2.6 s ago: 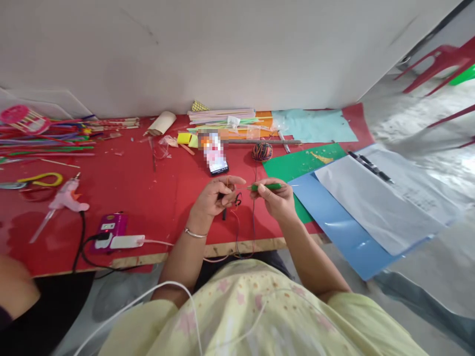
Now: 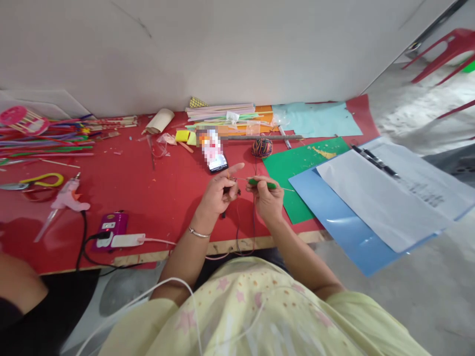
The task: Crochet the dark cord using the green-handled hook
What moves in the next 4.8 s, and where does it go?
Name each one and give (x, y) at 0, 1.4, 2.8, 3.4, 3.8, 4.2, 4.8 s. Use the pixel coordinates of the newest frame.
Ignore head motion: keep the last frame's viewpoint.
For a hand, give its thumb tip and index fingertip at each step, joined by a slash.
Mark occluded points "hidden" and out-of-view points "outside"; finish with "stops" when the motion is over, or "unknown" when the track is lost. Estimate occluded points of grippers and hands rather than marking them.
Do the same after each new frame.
green-handled crochet hook: (262, 184) (249, 186) (256, 188) (264, 190) (265, 191) (260, 186) (261, 183)
dark cord crochet piece: (229, 190) (228, 192) (237, 183) (230, 193) (230, 193) (237, 188) (240, 183)
left hand: (235, 183)/(245, 164) (235, 187)/(247, 176) (238, 174)/(222, 155) (236, 181)/(236, 157) (237, 183)/(237, 157) (242, 178)/(234, 155) (244, 180)/(237, 157)
right hand: (260, 180)/(256, 179) (251, 172)/(247, 182) (252, 179)/(248, 177) (255, 186)/(255, 181) (255, 187)/(256, 183) (259, 178)/(254, 178) (258, 177)/(254, 177)

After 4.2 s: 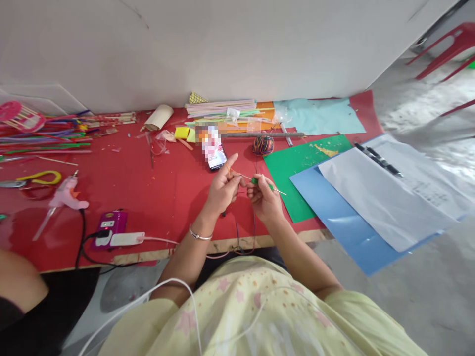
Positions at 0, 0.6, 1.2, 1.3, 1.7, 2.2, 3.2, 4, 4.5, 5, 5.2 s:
green-handled crochet hook: (262, 185) (262, 182) (260, 184) (261, 184) (260, 183) (251, 184) (264, 190) (267, 197) (270, 200) (268, 200) (266, 202)
dark cord crochet piece: (238, 187) (241, 181) (242, 187) (242, 186) (242, 184) (237, 185) (230, 195) (225, 196) (228, 197) stops
left hand: (243, 177)/(235, 153) (245, 179)/(238, 155) (242, 179)/(230, 152) (243, 179)/(230, 152) (243, 175)/(222, 151) (233, 175)/(217, 150) (237, 182)/(236, 154) (233, 184)/(238, 157) (236, 184)/(239, 157) stops
right hand: (260, 177)/(255, 176) (260, 176)/(255, 175) (256, 176)/(252, 176) (258, 175)/(254, 175) (259, 173)/(253, 174) (250, 175)/(247, 176) (263, 186)/(258, 184) (253, 196)/(255, 191) (253, 198)/(254, 194) (252, 200)/(250, 195) (251, 203)/(248, 197)

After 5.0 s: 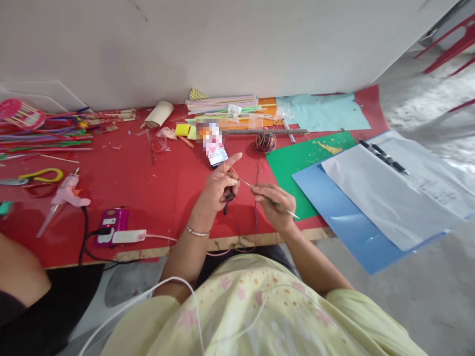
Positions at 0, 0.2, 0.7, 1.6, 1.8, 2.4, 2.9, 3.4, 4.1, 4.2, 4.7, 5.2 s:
green-handled crochet hook: (269, 198) (268, 200) (274, 198) (280, 190) (280, 191) (277, 192) (275, 195) (277, 197) (266, 188) (265, 188) (266, 190) (266, 185)
dark cord crochet piece: (228, 195) (231, 194) (226, 197) (231, 198) (231, 198) (229, 197) (229, 197) (229, 196) (242, 186) stops
left hand: (236, 181)/(239, 154) (238, 181)/(240, 154) (234, 186)/(245, 158) (246, 184)/(250, 162) (245, 185)/(249, 162) (239, 187)/(246, 162) (238, 188)/(247, 165) (239, 186)/(247, 166) (250, 182)/(239, 150) (250, 181)/(239, 149) (248, 180)/(236, 150) (248, 177)/(238, 151)
right hand: (253, 197)/(252, 192) (252, 201)/(249, 195) (260, 199)/(256, 194) (271, 186)/(265, 186) (267, 189)/(263, 187) (267, 191)/(262, 188) (266, 194)/(261, 190) (266, 194)/(261, 191) (265, 183)/(262, 182) (265, 183)/(262, 180) (263, 183)/(257, 180) (266, 176)/(257, 177)

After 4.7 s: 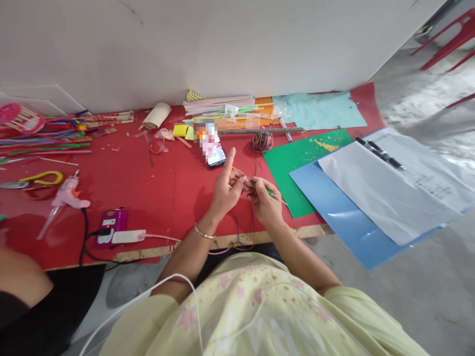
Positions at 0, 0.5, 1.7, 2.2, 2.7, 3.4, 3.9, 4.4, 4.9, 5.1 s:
right hand: (259, 181)/(254, 179) (261, 174)/(254, 176) (266, 171)/(255, 175) (263, 171)/(253, 176) (269, 171)/(256, 177) (272, 172)/(258, 178) (273, 173)/(258, 178) (266, 176)/(256, 177) (262, 175)/(256, 177) (262, 177)/(256, 177)

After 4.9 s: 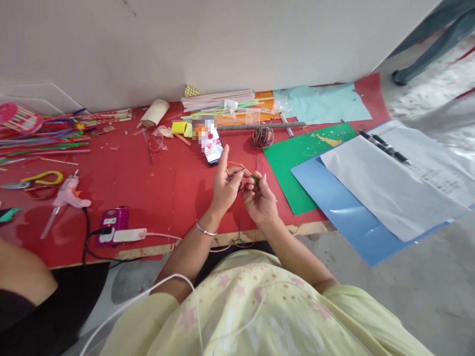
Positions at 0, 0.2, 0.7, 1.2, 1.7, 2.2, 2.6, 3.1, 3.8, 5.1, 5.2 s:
green-handled crochet hook: (258, 182) (258, 181) (270, 192) (274, 197) (280, 199) (274, 188) (272, 186) (273, 187) (274, 186) (267, 183) (265, 182)
dark cord crochet piece: (241, 186) (238, 186) (234, 192) (230, 193) (228, 198) (232, 197) (232, 196) (233, 195) (232, 195) (240, 182) (241, 182)
left hand: (244, 172)/(224, 145) (244, 173)/(230, 147) (245, 181)/(247, 154) (240, 185)/(247, 158) (235, 192)/(257, 176) (241, 189)/(257, 173) (242, 186)/(256, 172) (243, 184)/(256, 173) (243, 184)/(255, 172) (250, 178)/(241, 151) (249, 176)/(238, 150)
right hand: (262, 172)/(256, 174) (263, 174)/(256, 173) (264, 189)/(260, 182) (261, 199)/(258, 192) (270, 202)/(265, 195) (276, 182)/(264, 183) (275, 178)/(264, 181) (275, 179)/(263, 182) (275, 178)/(263, 180) (266, 171)/(258, 173) (266, 171)/(258, 172)

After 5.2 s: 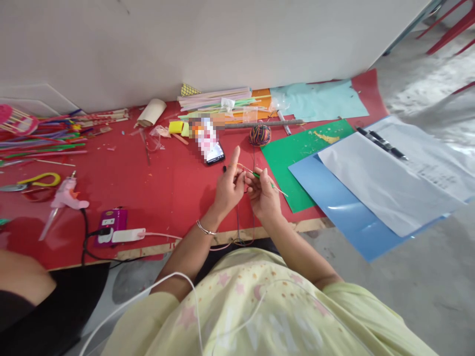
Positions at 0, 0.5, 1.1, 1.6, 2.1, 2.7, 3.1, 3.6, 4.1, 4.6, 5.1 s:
green-handled crochet hook: (262, 180) (263, 184) (279, 185) (266, 179) (254, 176) (265, 176) (272, 175) (260, 175) (259, 174) (263, 182) (262, 180)
dark cord crochet piece: (238, 180) (228, 191) (227, 196) (238, 181) (231, 185) (219, 191) (218, 195) (236, 184) (223, 187) stops
left hand: (246, 175)/(235, 148) (240, 178)/(247, 153) (238, 188)/(255, 168) (248, 179)/(245, 151) (236, 171)/(228, 144) (229, 179)/(245, 158) (228, 184)/(251, 169) (241, 177)/(238, 148) (231, 175)/(243, 154) (232, 179)/(247, 157) (231, 180)/(248, 159)
right hand: (263, 169)/(255, 170) (262, 178)/(258, 176) (274, 186)/(266, 183) (266, 168)/(258, 171) (253, 167)/(249, 166) (258, 178)/(256, 172) (269, 173)/(261, 173) (258, 164)/(251, 168) (253, 170)/(249, 166) (247, 183)/(247, 178) (250, 181)/(247, 176)

